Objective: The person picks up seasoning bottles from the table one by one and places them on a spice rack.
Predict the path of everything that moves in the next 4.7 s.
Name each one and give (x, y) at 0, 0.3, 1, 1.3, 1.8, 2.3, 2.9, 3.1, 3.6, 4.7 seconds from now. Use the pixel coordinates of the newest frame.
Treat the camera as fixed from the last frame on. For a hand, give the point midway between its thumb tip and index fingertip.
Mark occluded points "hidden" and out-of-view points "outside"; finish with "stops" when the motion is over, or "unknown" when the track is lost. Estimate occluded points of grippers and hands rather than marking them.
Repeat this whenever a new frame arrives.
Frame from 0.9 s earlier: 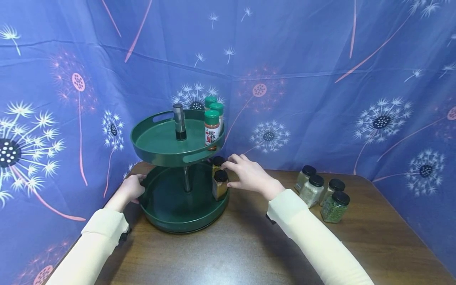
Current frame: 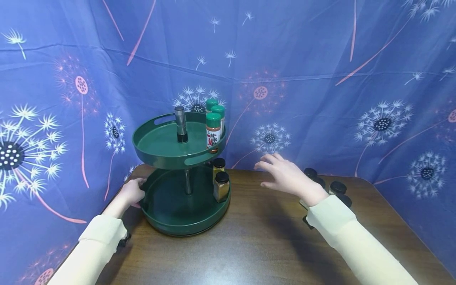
black-lidded jar of green herbs: (345, 201) (345, 201) (345, 201) (345, 201) (345, 201) (345, 201) (335, 210) stops
left hand: (145, 189) (144, 190) (143, 192) (143, 193) (142, 195) (141, 197) (141, 198) (141, 199) (142, 200) (145, 197)
right hand: (261, 178) (272, 179) (298, 183) (308, 185) (322, 193) (331, 201) (334, 209) (334, 210) (333, 212) (333, 215)

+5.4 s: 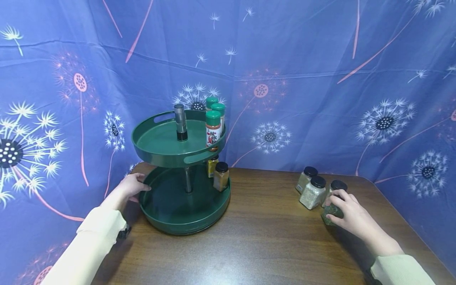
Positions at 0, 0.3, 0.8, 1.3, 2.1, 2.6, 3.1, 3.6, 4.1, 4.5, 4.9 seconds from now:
black-lidded jar of green herbs: (331, 211) (331, 211) (331, 211) (327, 202) (302, 186) (286, 180) (269, 177) (253, 178) (243, 181) (232, 179) (226, 181)
right hand: (333, 214) (333, 214) (333, 212) (328, 201) (301, 186) (283, 179) (267, 176) (252, 177) (241, 180) (230, 179) (225, 180)

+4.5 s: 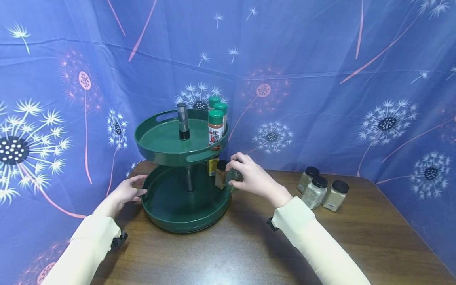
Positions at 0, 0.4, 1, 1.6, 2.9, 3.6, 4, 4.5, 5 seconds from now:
black-lidded jar of green herbs: (234, 178) (228, 180) (220, 184) (220, 187) (219, 187) (224, 180) stops
left hand: (149, 185) (148, 184) (148, 187) (147, 189) (147, 193) (147, 195) (147, 195) stops
right hand: (232, 178) (226, 179) (218, 183) (218, 187) (217, 188) (239, 178) (263, 171) (288, 172) (302, 176)

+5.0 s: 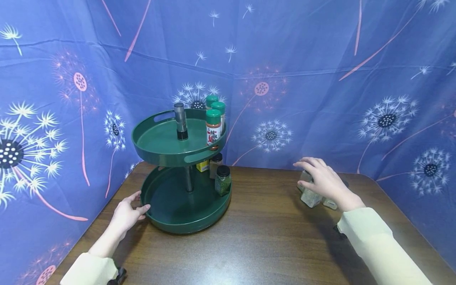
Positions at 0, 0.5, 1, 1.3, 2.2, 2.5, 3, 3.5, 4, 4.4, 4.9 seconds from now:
left hand: (146, 200) (147, 201) (147, 202) (147, 203) (147, 203) (147, 202) (143, 195) (144, 183) (150, 182) stops
right hand: (301, 174) (308, 181) (311, 184) (310, 189) (310, 192) stops

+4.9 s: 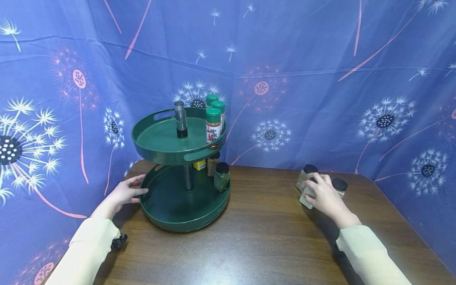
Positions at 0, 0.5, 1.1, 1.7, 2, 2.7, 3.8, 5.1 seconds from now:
black-lidded jar of white seasoning: (309, 195) (309, 195) (309, 195) (301, 190) (294, 185) (281, 178) (258, 175) (229, 180)
right hand: (310, 193) (309, 193) (309, 192) (301, 188) (295, 182) (282, 173) (258, 171) (227, 179)

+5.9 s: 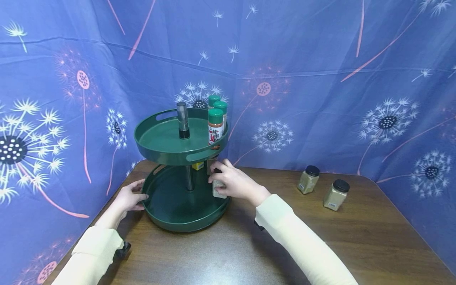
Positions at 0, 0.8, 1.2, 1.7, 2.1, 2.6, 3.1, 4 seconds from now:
right hand: (217, 186) (216, 192) (215, 192) (220, 185) (234, 178) (259, 173) (283, 171) (317, 177)

